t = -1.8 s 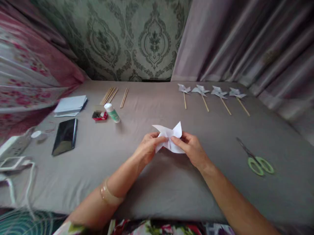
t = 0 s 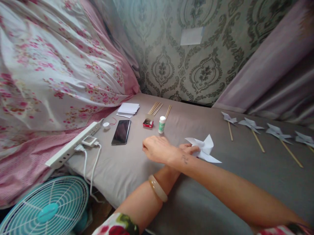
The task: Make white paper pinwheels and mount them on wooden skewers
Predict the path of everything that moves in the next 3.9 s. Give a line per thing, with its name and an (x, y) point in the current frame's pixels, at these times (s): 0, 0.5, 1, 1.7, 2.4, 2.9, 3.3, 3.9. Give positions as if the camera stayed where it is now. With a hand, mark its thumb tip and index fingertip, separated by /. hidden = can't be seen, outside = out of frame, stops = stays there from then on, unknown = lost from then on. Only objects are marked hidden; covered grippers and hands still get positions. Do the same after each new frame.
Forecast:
white paper pinwheel: hidden (172, 118) (117, 118) (121, 119) (121, 119) (121, 120) (119, 119) (176, 119)
small metal thumbtack: hidden hidden hidden hidden hidden hidden (138, 119) (226, 133)
right hand: (145, 148)/(145, 150) (241, 66)/(223, 70) (146, 129)/(145, 129) (144, 124)/(145, 126) (146, 128)/(146, 126) (147, 128)/(146, 123) (141, 121)/(140, 122) (230, 136)/(225, 136)

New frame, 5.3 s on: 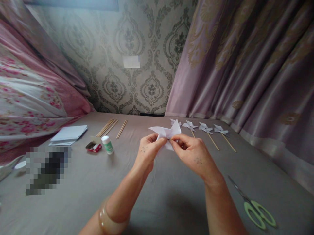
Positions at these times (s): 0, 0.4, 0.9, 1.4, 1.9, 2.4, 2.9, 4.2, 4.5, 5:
left hand: (170, 139)/(168, 138) (169, 140)/(170, 138) (169, 140)/(169, 139) (171, 142)/(171, 140) (171, 142)/(170, 142) (172, 144)/(173, 143) (171, 145)/(172, 144) (171, 145)/(170, 142) (171, 144)/(171, 141) (169, 143)/(169, 139)
right hand: (172, 142)/(170, 144) (172, 142)/(170, 143) (172, 143)/(170, 145) (172, 146)/(167, 146) (173, 145)/(168, 147) (173, 146)/(170, 149) (172, 145)/(167, 144) (170, 143)/(168, 144) (171, 143)/(170, 145) (169, 140)/(181, 132)

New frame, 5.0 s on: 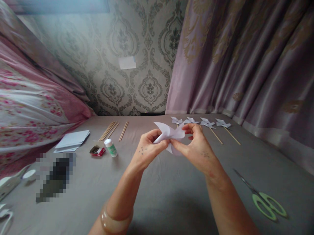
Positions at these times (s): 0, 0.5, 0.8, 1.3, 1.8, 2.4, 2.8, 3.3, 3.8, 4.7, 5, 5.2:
left hand: (172, 142)/(171, 137) (171, 140)/(169, 137) (171, 139)/(169, 136) (169, 139)/(169, 136) (168, 139)/(167, 137) (167, 140)/(166, 139) (166, 140)/(166, 139) (165, 141)/(165, 139) (165, 142)/(165, 139) (165, 140)/(165, 138) (166, 140)/(164, 137) (165, 137)/(162, 134)
right hand: (172, 138)/(182, 129) (169, 139)/(169, 132) (169, 137)/(173, 127) (167, 137)/(167, 134) (166, 138)/(167, 137) (166, 139)/(167, 137) (164, 140)/(166, 138) (165, 140)/(164, 138) (164, 140)/(164, 139) (167, 138)/(167, 137) (167, 137)/(168, 134) (169, 138)/(170, 129)

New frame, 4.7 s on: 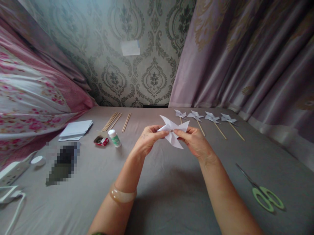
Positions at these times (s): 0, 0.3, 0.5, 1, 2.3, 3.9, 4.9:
white paper pinwheel: (172, 131) (173, 128) (173, 126) (175, 130) (176, 135) (200, 125) (291, 112)
wooden skewer: (127, 123) hidden hidden hidden hidden (129, 117) (148, 126)
small metal thumbtack: (172, 131) hidden hidden hidden (176, 136) hidden hidden
left hand: (170, 133)/(170, 131) (172, 132)/(170, 129) (171, 130)/(168, 126) (170, 131)/(173, 130) (176, 135)/(173, 132) (130, 125)/(128, 124) (146, 132)/(146, 132)
right hand: (173, 131)/(172, 129) (173, 129)/(174, 126) (176, 130)/(177, 122) (182, 130)/(176, 127) (178, 136)/(174, 135) (201, 129)/(199, 126) (283, 115)/(282, 113)

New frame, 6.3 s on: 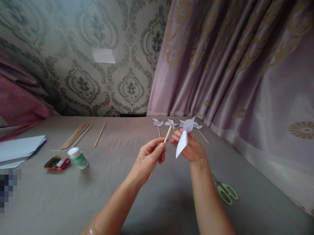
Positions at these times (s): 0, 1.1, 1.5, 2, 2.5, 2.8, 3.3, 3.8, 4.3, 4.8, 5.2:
white paper pinwheel: (185, 134) (183, 138) (183, 137) (184, 137) (174, 132) (167, 130) (165, 130) (164, 131) (161, 133) (176, 129) (174, 131)
wooden skewer: (160, 152) (164, 151) (166, 150) (167, 149) (158, 147) (153, 153) (153, 154) (154, 155) (152, 158) (164, 151) (164, 153)
left hand: (168, 144)/(169, 141) (171, 146)/(175, 145) (171, 147)/(175, 145) (172, 148)/(176, 147) (165, 144)/(169, 143) (161, 145)/(162, 146) (161, 145)/(160, 150) (162, 146)/(160, 150) (160, 147)/(158, 151) (166, 157)/(167, 155) (167, 159)/(168, 156)
right hand: (184, 134)/(182, 133) (178, 135)/(179, 139) (178, 135)/(180, 141) (179, 136)/(181, 141) (174, 134)/(173, 131) (168, 133)/(167, 129) (167, 132)/(165, 133) (164, 132)/(163, 133) (160, 135)/(159, 137) (176, 129)/(174, 129) (173, 131)/(173, 131)

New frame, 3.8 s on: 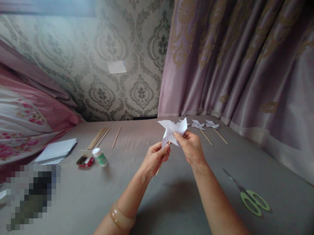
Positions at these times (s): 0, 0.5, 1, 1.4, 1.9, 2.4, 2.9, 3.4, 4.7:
white paper pinwheel: (173, 131) (170, 134) (185, 128) (184, 131) (184, 130) (193, 135) (207, 147) (186, 129) (171, 124)
wooden skewer: (164, 155) (163, 158) (175, 151) (175, 153) (174, 153) (176, 153) (182, 156) (173, 149) (167, 146)
left hand: (171, 145)/(170, 150) (170, 147)/(169, 151) (177, 157)/(178, 156) (178, 159)/(179, 156) (177, 158)/(179, 157) (177, 158)/(178, 156) (179, 161)/(182, 161) (175, 156)/(175, 156) (171, 155)/(171, 156)
right hand: (173, 132)/(172, 133) (170, 135)/(169, 137) (186, 129)/(184, 129) (183, 130)/(183, 131) (184, 130)/(183, 129) (192, 138)/(191, 133) (206, 142)/(199, 145) (185, 130)/(185, 128) (176, 151)/(168, 147)

